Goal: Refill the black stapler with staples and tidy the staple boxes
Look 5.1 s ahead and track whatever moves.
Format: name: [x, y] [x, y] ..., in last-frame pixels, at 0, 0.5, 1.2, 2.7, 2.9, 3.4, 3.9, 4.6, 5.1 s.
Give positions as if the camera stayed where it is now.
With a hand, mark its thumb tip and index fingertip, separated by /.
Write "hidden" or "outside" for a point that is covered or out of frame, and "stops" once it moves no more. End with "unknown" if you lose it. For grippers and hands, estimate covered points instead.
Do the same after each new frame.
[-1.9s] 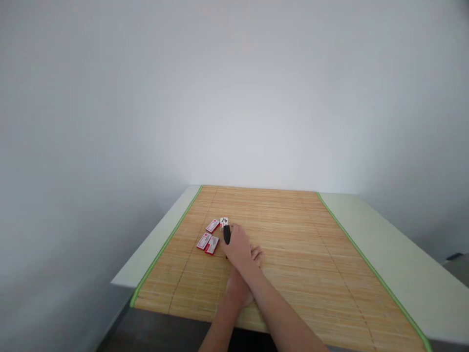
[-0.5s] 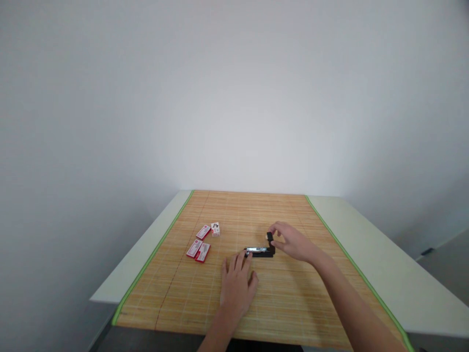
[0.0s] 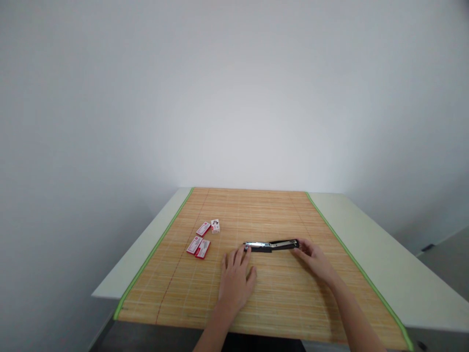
red and white staple box: [202, 248] [202, 248] [258, 275] [266, 279] [266, 279] [255, 280] [254, 280] [266, 281] [261, 280]
strip of staples: hidden hidden hidden hidden hidden hidden [255, 277] [268, 279] [262, 279]
left hand: [252, 268]/[254, 248] [204, 257]/[192, 249] [249, 283]/[254, 272] [247, 289]/[244, 277] [248, 289]/[245, 277] [247, 289]/[244, 277] [247, 289]/[244, 278] [248, 292]/[245, 278] [257, 293]/[255, 278]
right hand: [296, 250]/[292, 242] [298, 255]/[298, 238] [303, 270]/[301, 265] [278, 288]/[273, 275] [274, 283]/[270, 270] [259, 281]/[257, 281] [260, 278]/[258, 277] [281, 290]/[274, 276] [270, 288]/[267, 281]

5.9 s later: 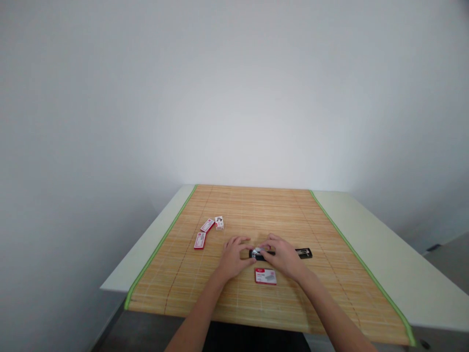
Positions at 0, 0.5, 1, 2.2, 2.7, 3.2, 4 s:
black stapler: [279, 254] [278, 254] [279, 255] [279, 255] [261, 252] [277, 260] [277, 260]
red and white staple box: [265, 277] [265, 277] [265, 277] [265, 277] [265, 277] [265, 277] [254, 267]
left hand: [256, 262]/[255, 250] [256, 263]/[255, 252] [256, 262]/[255, 251] [256, 263]/[255, 252] [256, 263]/[255, 253] [255, 257]/[255, 250] [258, 285]/[256, 259]
right hand: [262, 251]/[261, 250] [262, 255]/[260, 255] [261, 254]/[260, 254] [302, 256]/[298, 249] [261, 257]/[258, 252] [277, 256]/[276, 246] [279, 257]/[276, 249]

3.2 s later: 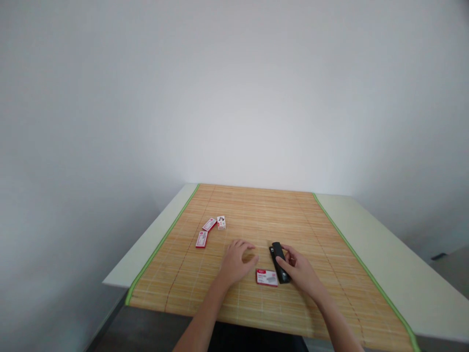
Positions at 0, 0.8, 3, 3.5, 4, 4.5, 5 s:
red and white staple box: [267, 278] [255, 268] [270, 281] stops
red and white staple box: [202, 239] [202, 239] [263, 266] [269, 270] [273, 276] stops
red and white staple box: [210, 224] [210, 224] [210, 224] [210, 224] [211, 225] [214, 251] [263, 266]
left hand: [256, 259]/[256, 251] [259, 287]/[258, 260] [262, 281]/[264, 255] [272, 291]/[272, 261] [210, 233]/[214, 219] [210, 266]/[220, 243] [263, 283]/[269, 255]

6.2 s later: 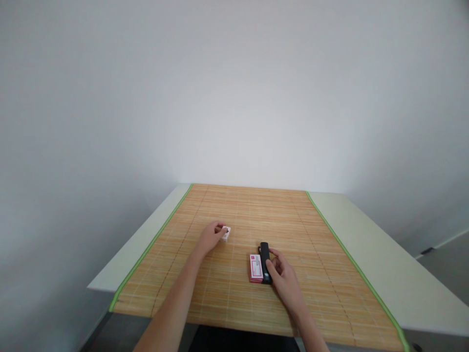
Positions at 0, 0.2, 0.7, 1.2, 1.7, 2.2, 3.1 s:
black stapler: [265, 263] [265, 263] [265, 263] [266, 263] [266, 264] [274, 262] [323, 260]
red and white staple box: [256, 281] [256, 281] [256, 281] [259, 283] [258, 285] [270, 284] [321, 277]
red and white staple box: [256, 278] [256, 278] [256, 278] [258, 281] [258, 285] [271, 283] [325, 277]
red and white staple box: [256, 266] [256, 266] [256, 266] [259, 266] [258, 267] [267, 265] [315, 262]
small white staple box: [226, 233] [240, 238] [255, 248] [254, 246] [254, 248] [262, 248] [306, 245]
left hand: [227, 229]/[227, 226] [241, 234]/[239, 232] [251, 244]/[250, 238] [260, 247]/[262, 240] [261, 249]/[264, 243] [264, 253]/[263, 243] [312, 252]/[307, 238]
right hand: [269, 260]/[268, 250] [269, 260]/[268, 251] [271, 263]/[271, 251] [260, 283]/[264, 255] [259, 282]/[265, 254] [269, 281]/[274, 253] [318, 277]/[317, 254]

